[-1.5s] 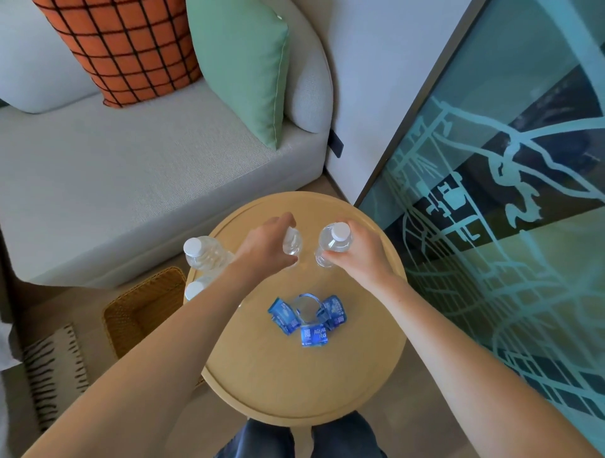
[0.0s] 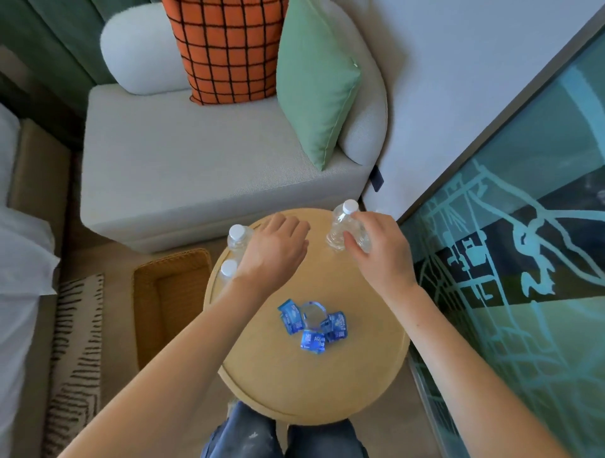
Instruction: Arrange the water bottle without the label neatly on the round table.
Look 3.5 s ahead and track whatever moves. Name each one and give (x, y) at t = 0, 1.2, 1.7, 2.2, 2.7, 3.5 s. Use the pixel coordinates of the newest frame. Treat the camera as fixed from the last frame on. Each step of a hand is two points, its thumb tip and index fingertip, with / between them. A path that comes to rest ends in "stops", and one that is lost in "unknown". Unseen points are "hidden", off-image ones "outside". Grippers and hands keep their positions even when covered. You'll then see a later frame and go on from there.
clear unlabeled water bottle: (240, 240) (240, 240) (245, 239) (310, 261) (372, 263) (366, 253)
clear unlabeled water bottle: (230, 271) (230, 271) (237, 273) (264, 273) (331, 254) (336, 246)
left hand: (298, 244)/(297, 234) (246, 289)/(216, 257) (249, 284)/(230, 262) (274, 286)/(257, 256) (338, 270)/(328, 243) (343, 263)/(331, 235)
right hand: (349, 235)/(355, 221) (247, 263)/(242, 217) (242, 258)/(237, 231) (300, 277)/(311, 245) (358, 273)/(373, 246) (349, 260)/(369, 241)

